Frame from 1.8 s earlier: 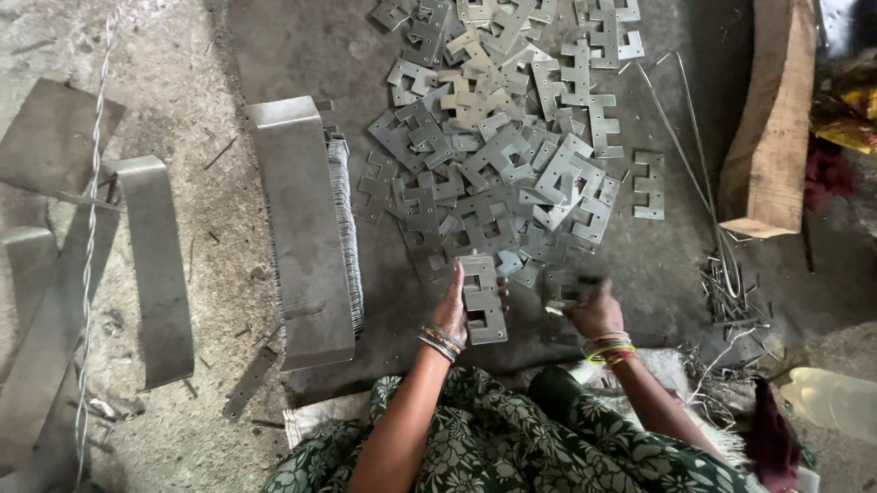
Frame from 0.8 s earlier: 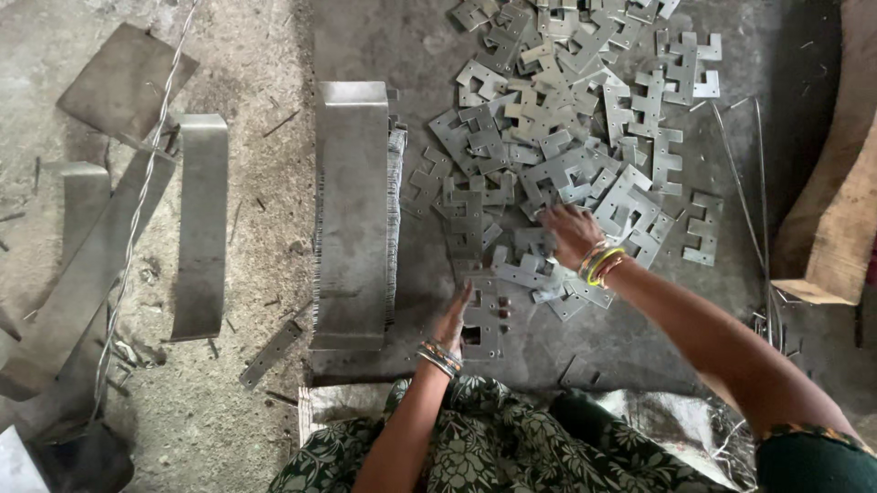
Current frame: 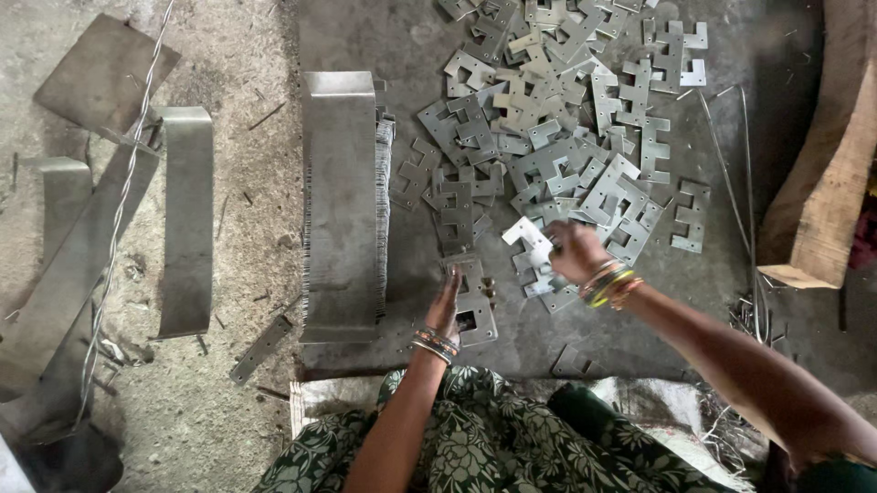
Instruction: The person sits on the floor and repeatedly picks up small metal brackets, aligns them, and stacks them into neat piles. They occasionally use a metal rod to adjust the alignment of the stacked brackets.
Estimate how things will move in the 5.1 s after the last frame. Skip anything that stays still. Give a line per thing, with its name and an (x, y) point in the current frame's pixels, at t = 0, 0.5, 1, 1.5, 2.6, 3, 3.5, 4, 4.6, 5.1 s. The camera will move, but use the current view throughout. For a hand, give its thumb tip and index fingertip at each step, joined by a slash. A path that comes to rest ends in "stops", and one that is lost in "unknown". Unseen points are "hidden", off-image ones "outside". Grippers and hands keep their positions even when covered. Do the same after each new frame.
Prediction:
thick stack of E-shaped metal plates: (471, 301) (489, 295) (490, 300) (499, 313) (497, 308) (499, 307) (484, 302) hidden hidden hidden
E-shaped metal plate: (534, 255) (745, 128) stops
E-shaped metal plate: hidden hidden hidden hidden (565, 274) (685, 132) (669, 149) (655, 163) stops
left hand: (456, 274)/(448, 272) (472, 266)/(472, 254) (480, 264)/(504, 278) (488, 275)/(498, 277) (491, 269)/(494, 265) (480, 268)/(480, 271) (459, 269)/(469, 265) (506, 249)/(504, 247) (525, 262)/(510, 253) (539, 284)/(523, 274)
right hand: (554, 253)/(539, 234) (544, 247)/(566, 214) (549, 246)/(558, 212) (559, 250)/(576, 221) (578, 276)/(579, 246) (561, 251)/(545, 215) (537, 255)/(573, 197) (545, 291)/(553, 264) (571, 294)/(565, 277) (523, 304)/(523, 282)

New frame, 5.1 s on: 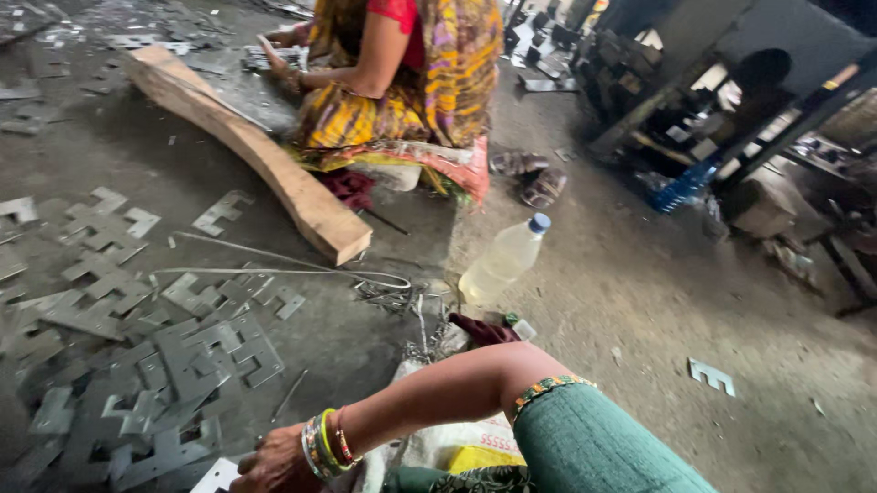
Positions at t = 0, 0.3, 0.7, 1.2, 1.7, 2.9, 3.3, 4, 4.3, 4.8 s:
small metal hand tool: hidden hidden hidden (294, 386) hidden hidden hidden hidden (235, 437) (254, 396)
left hand: (272, 448)/(253, 461) (290, 445)/(274, 454) (306, 435)/(288, 442) outside/(273, 476) outside outside outside outside outside outside
right hand: outside/(241, 492) outside/(246, 478) (282, 482)/(258, 475) (309, 390)/(288, 378) (393, 438)/(346, 424) (217, 446)/(180, 425) (231, 449)/(198, 435) (247, 468)/(225, 444) (249, 451)/(219, 432) (205, 344)/(141, 347)

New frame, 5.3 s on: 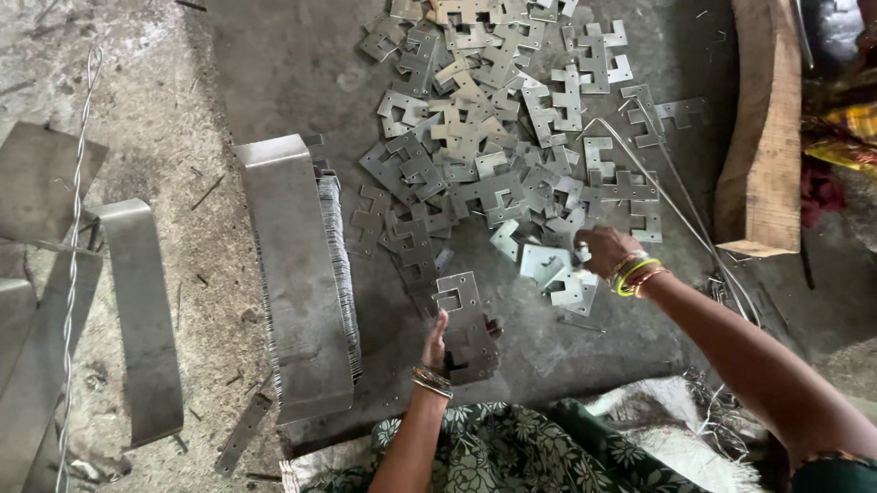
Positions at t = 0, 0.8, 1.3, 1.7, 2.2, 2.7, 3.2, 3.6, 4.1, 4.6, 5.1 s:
small metal hand tool: (582, 252) (541, 251) (555, 256) (567, 261) (584, 258) hidden hidden hidden hidden hidden hidden
left hand: (439, 311)/(479, 315) (458, 307)/(489, 311) (434, 301)/(478, 303) (447, 307)/(485, 303) (443, 305)/(484, 303) (439, 310)/(472, 299) (419, 298)/(453, 289) (425, 310)/(457, 301) (440, 315)/(461, 306) (445, 314)/(465, 308) (438, 324)/(458, 314)
right hand: (576, 268)/(574, 244) (537, 265)/(531, 238) (556, 268)/(583, 237) (562, 268)/(571, 252) (571, 269)/(573, 249) (502, 204)/(472, 174) (514, 226)/(475, 209) (503, 205)/(483, 197) (541, 200)/(520, 188) (585, 233)/(552, 221) (536, 213)/(510, 185)

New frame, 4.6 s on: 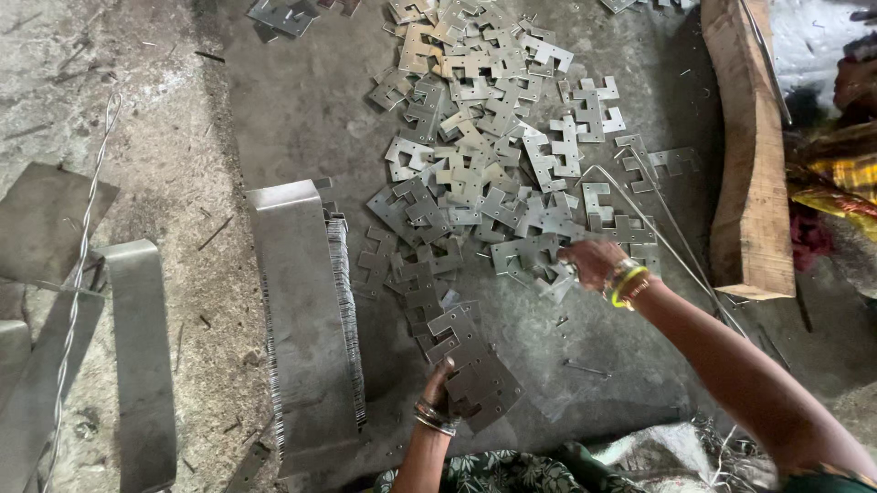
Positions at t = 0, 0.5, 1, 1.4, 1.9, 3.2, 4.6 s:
thick stack of E-shaped metal plates: (473, 370) (470, 381) (470, 371) (466, 376) (468, 379) (469, 378) (333, 311)
left hand: (448, 356)/(468, 349) (440, 365)/(461, 355) (434, 355)/(468, 348) (433, 360)/(462, 349) (438, 360)/(469, 354) (444, 364)/(466, 356) (355, 331)/(325, 271)
right hand: (586, 274)/(553, 262) (538, 254)/(512, 228) (547, 267)/(526, 253) (549, 274)/(549, 245) (527, 256)/(534, 211) (511, 301)/(505, 278) (364, 325)/(333, 253)

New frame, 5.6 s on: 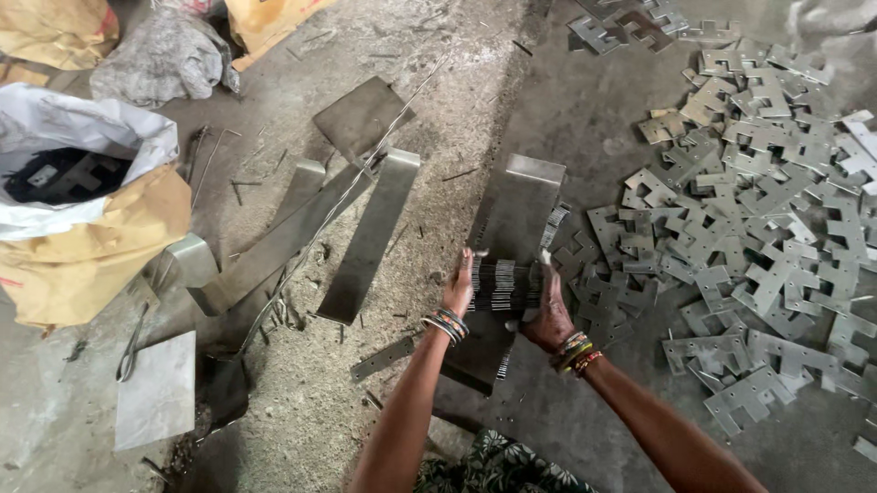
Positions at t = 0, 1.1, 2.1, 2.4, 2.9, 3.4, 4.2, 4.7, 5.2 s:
thick stack of E-shaped metal plates: (506, 285) (531, 180) stops
thin stack of E-shaped metal plates: hidden hidden hidden hidden hidden (626, 395) (592, 383) (575, 386) (592, 386)
E-shaped metal plate: hidden hidden hidden hidden hidden hidden (737, 372) (721, 344) (728, 322)
small metal hand tool: hidden hidden hidden (756, 457) (765, 465) hidden hidden (644, 364) (719, 344)
left hand: (470, 244)/(466, 235) (525, 300)/(512, 279) (682, 403)/(687, 351) (664, 405)/(680, 414) (659, 380)/(676, 385) (644, 350)/(661, 382) (599, 347)/(611, 362) (573, 337)/(598, 368) (598, 377)/(611, 375)
right hand: (507, 320)/(545, 254) (677, 257)/(664, 230) (755, 462)/(766, 426) (758, 472)/(779, 435) (767, 473)/(771, 455) (755, 397)/(740, 352) (659, 374)/(727, 349) (647, 367)/(645, 326) (712, 339)/(713, 319)

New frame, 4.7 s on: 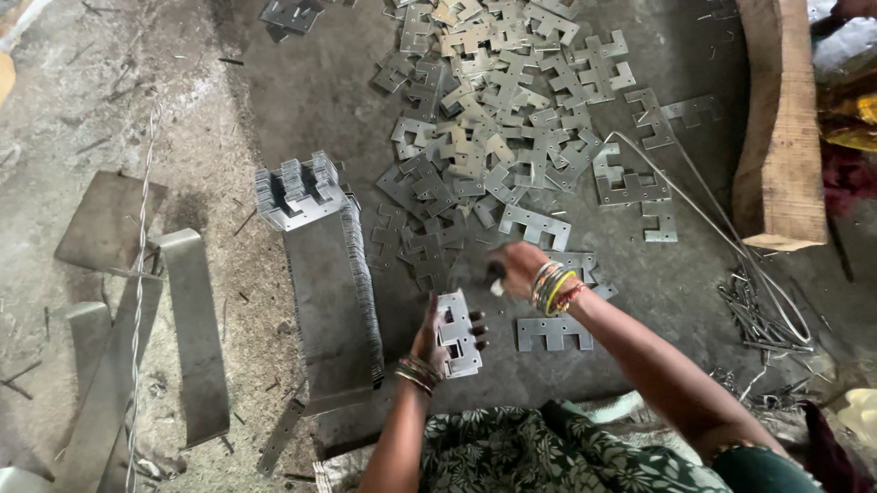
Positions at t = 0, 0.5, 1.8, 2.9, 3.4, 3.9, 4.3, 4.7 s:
thin stack of E-shaped metal plates: (458, 333) (474, 321) (487, 332) (490, 317) (493, 324) (467, 325) (438, 331) (442, 331)
E-shaped metal plate: (534, 226) (530, 205) hidden hidden hidden hidden hidden hidden
small metal hand tool: (496, 278) (534, 225) (559, 304) (584, 222) (545, 244) (503, 266) (434, 199) (499, 232)
left hand: (429, 297)/(469, 304) (471, 312)/(484, 301) (465, 307)/(490, 309) (471, 303)/(500, 308) (475, 301)/(509, 310) (429, 317)/(467, 307) (411, 323)/(433, 314) (416, 320)/(444, 314)
right hand: (498, 279)/(480, 247) (527, 226)/(520, 209) (559, 322)/(557, 289) (611, 250)/(596, 212) (567, 281)/(530, 256) (508, 272)/(498, 251) (433, 200)/(438, 164) (502, 245)/(496, 209)

